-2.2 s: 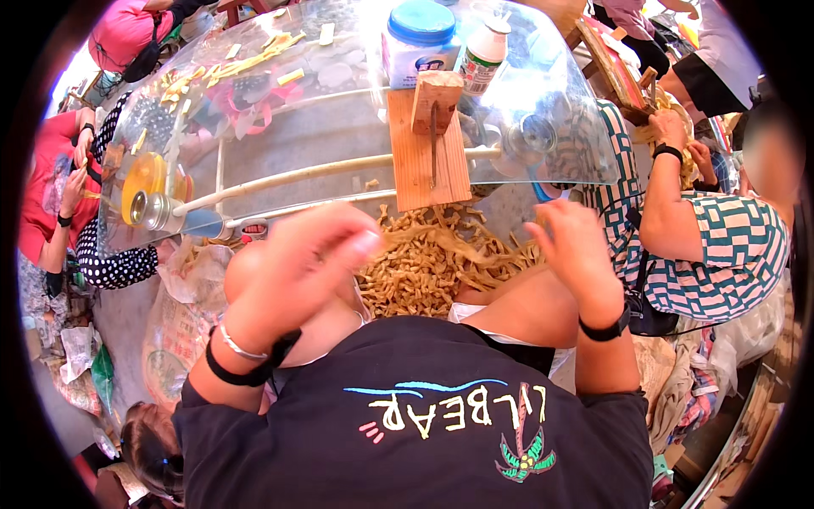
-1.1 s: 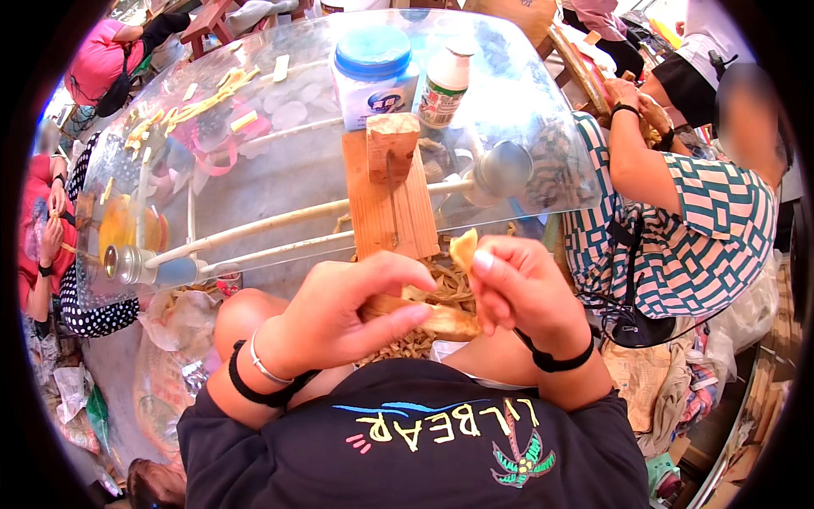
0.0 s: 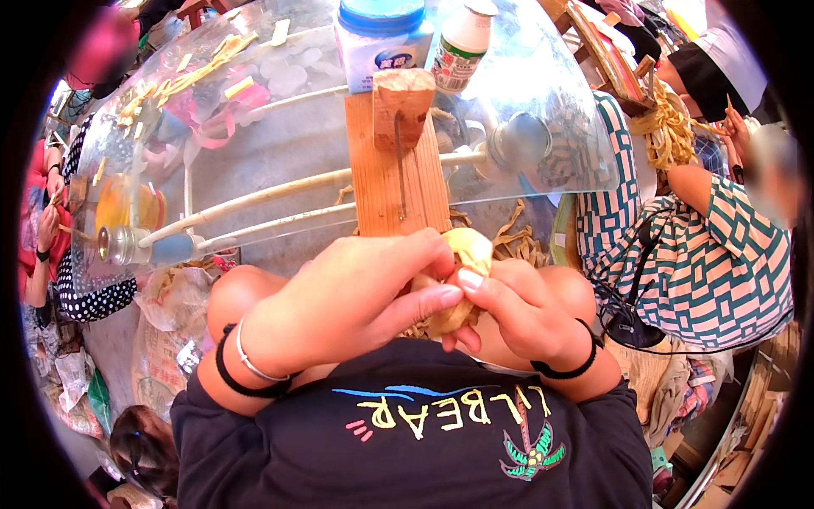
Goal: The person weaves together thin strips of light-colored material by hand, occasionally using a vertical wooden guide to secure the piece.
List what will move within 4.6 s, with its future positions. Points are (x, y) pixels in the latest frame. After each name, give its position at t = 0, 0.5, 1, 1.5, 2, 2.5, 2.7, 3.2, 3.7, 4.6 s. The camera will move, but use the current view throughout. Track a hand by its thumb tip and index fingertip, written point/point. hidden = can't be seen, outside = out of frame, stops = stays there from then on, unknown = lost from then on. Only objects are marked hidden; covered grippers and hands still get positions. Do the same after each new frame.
long pale yellow strip: (466, 255) (532, 246) (475, 219) (502, 261) (466, 259) (464, 258) (459, 270) (450, 279) (407, 289) (400, 214)
left hand: (452, 300)/(445, 274) (508, 285)/(487, 280) (426, 254)/(442, 194) (455, 277)/(458, 237) (423, 312)/(413, 275) (410, 289)/(436, 246) (419, 306)/(438, 261) (423, 304)/(419, 291) (391, 314)/(393, 242) (377, 229)/(369, 216)
right hand: (468, 275)/(446, 307) (517, 263)/(502, 261) (456, 267)/(440, 231) (446, 273)/(456, 247) (514, 241)/(470, 245) (506, 228)/(457, 243) (508, 228)/(457, 261) (537, 210)/(510, 270) (432, 330)/(449, 345) (424, 217)/(419, 200)

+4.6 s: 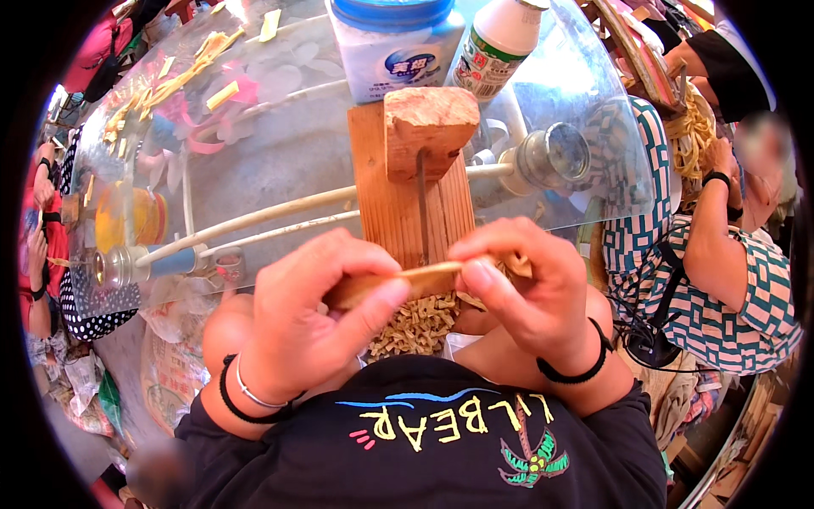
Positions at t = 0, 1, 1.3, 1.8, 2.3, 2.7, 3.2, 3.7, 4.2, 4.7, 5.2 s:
long pale yellow strip: (430, 276) (516, 384) (496, 375) (484, 345) (513, 352) (514, 369) (521, 373) (506, 362) (494, 359) (470, 359) (428, 234)
left hand: (401, 294)/(391, 278) (463, 424)/(451, 322) (455, 399)/(461, 344) (473, 406)/(486, 357) (441, 384)/(452, 379) (448, 377)/(467, 353) (458, 379)/(446, 376) (443, 373)/(461, 334) (445, 386)/(443, 383) (441, 392)/(436, 355) (394, 248)/(375, 240)
right hand: (460, 281)/(454, 258) (459, 401)/(431, 377) (540, 387)/(514, 382) (452, 395)/(448, 403) (476, 372)/(482, 369) (468, 385)/(475, 371) (477, 369)/(471, 346) (495, 357)/(471, 349) (599, 286)/(570, 349) (476, 396)/(452, 358) (464, 228)/(472, 212)

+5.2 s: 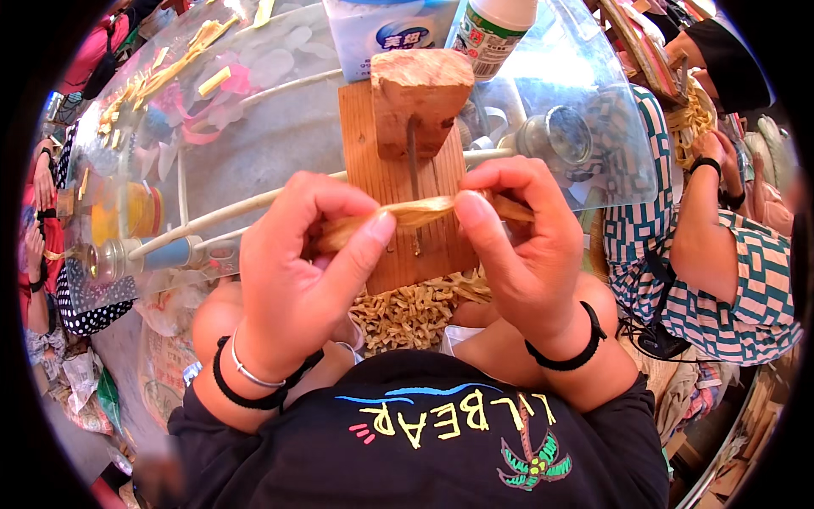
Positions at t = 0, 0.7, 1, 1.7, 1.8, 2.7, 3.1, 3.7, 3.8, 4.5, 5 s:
long pale yellow strip: (420, 210) (413, 356) (471, 407) (492, 352) (517, 340) (522, 348) (500, 325) (499, 336) (492, 341) (415, 367) (443, 319)
left hand: (383, 226)/(364, 218) (397, 403)/(367, 352) (448, 438)/(467, 366) (450, 401)/(448, 358) (457, 389)/(448, 373) (449, 371)/(444, 326) (413, 367)/(401, 360) (436, 367)/(456, 325) (435, 366)/(456, 332) (413, 403)/(400, 340) (431, 341)/(429, 308)
right hand: (458, 204)/(466, 188) (396, 374)/(397, 342) (607, 372)/(565, 394) (458, 380)/(465, 398) (459, 368)/(454, 371) (473, 336)/(473, 325) (546, 303)/(507, 285) (541, 314)/(481, 305) (554, 303)/(493, 318) (452, 355)/(474, 373) (425, 336)/(430, 288)

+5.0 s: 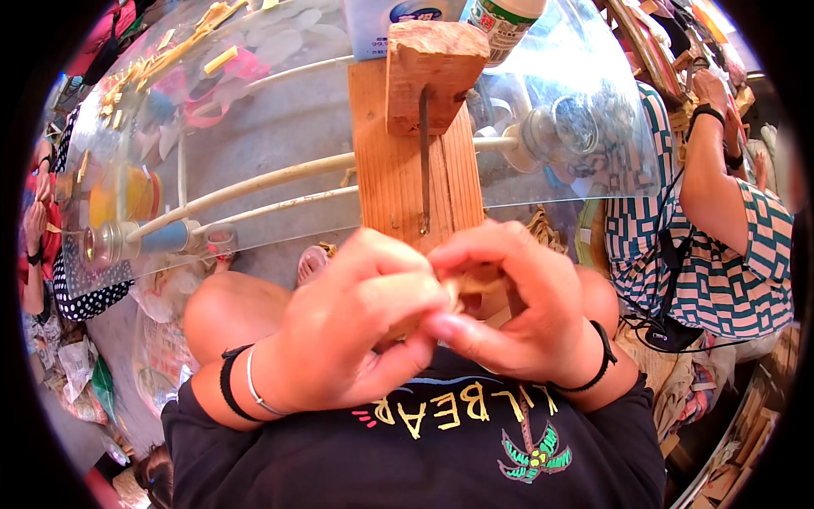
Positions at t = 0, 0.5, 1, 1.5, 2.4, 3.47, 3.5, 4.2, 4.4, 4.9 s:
long pale yellow strip: (455, 293) (426, 196) (464, 326) (447, 295) (417, 348) (509, 303) (512, 303) (519, 350) (520, 346) (535, 306)
left hand: (441, 317)/(443, 277) (392, 195)/(380, 188) (415, 322)/(402, 228) (189, 338)/(256, 296) (441, 368)/(467, 321) (438, 370)/(449, 362) (435, 365)/(447, 353) (450, 367)/(453, 336) (441, 362)/(424, 356) (425, 358)/(456, 322)
right hand: (435, 312)/(443, 260) (451, 182)/(462, 167) (421, 325)/(407, 272) (759, 251)/(751, 254) (458, 381)/(462, 370) (467, 350)/(462, 330) (474, 347)/(468, 324) (456, 345)/(480, 328) (451, 338)/(454, 308) (472, 328)/(464, 344)

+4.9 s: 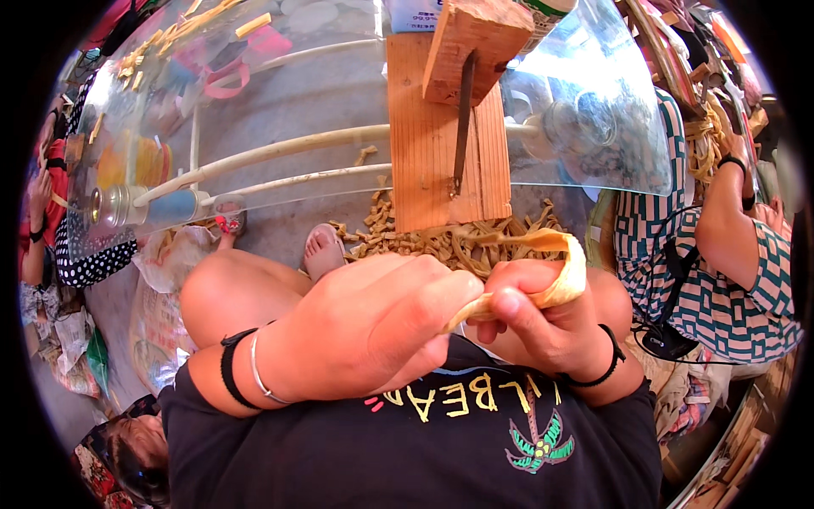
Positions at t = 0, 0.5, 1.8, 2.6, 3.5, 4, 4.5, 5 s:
long pale yellow strip: (547, 290) (486, 283) (469, 147) (450, 323) (552, 182) (553, 232) (482, 276) (482, 346)
short pale yellow strip piece: hidden hidden (419, 129) (238, 210) hidden hidden hidden hidden
left hand: (438, 331)/(477, 289) (391, 297)/(387, 283) (399, 130)/(393, 123) (153, 89)/(171, 94) unknown
right hand: (490, 300)/(479, 318) (525, 264)/(516, 301) (486, 144)/(498, 133) (496, 294)/(493, 249) (573, 199)/(525, 190) (539, 269)/(497, 264) (510, 260)/(505, 281) (482, 391)/(492, 381)

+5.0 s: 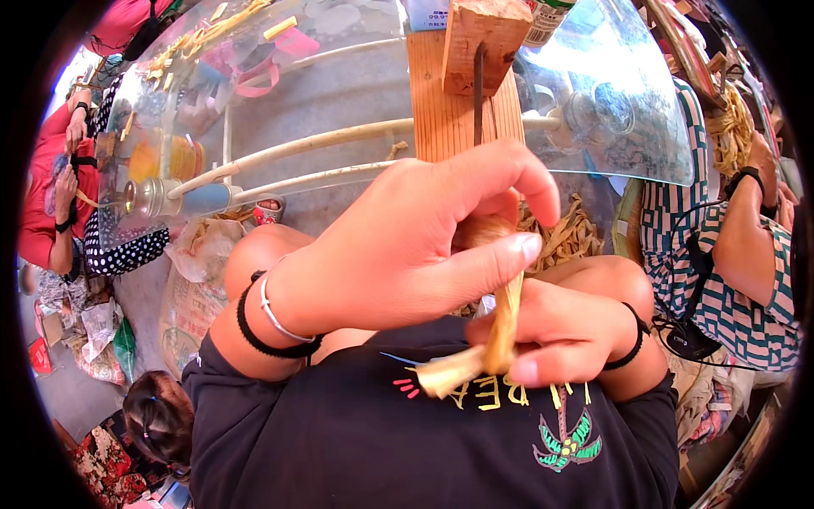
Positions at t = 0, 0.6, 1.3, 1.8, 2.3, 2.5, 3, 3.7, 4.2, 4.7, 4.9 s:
long pale yellow strip: (502, 324) (583, 231) (571, 296) (543, 262) (538, 250) (532, 271) (503, 254) (481, 135) (553, 199) (470, 360) (530, 261)
left hand: (513, 258)/(530, 223) (491, 273)/(513, 246) (495, 280)/(496, 257) (442, 315)/(431, 276) (456, 265)/(500, 226) (478, 297)/(514, 267) (462, 296)/(467, 209) (431, 138)/(423, 135) (505, 334)/(507, 204) (515, 320)/(537, 279) (502, 308)/(509, 251)
right hand: (499, 366)/(512, 360) (529, 263)/(506, 244) (508, 268)/(515, 245) (623, 229)/(547, 226) (620, 206)/(556, 240) (619, 180)/(596, 254) (502, 326)/(490, 305) (504, 138)/(513, 129) (494, 280)/(470, 254) (475, 347)/(467, 344) (507, 313)/(509, 334)

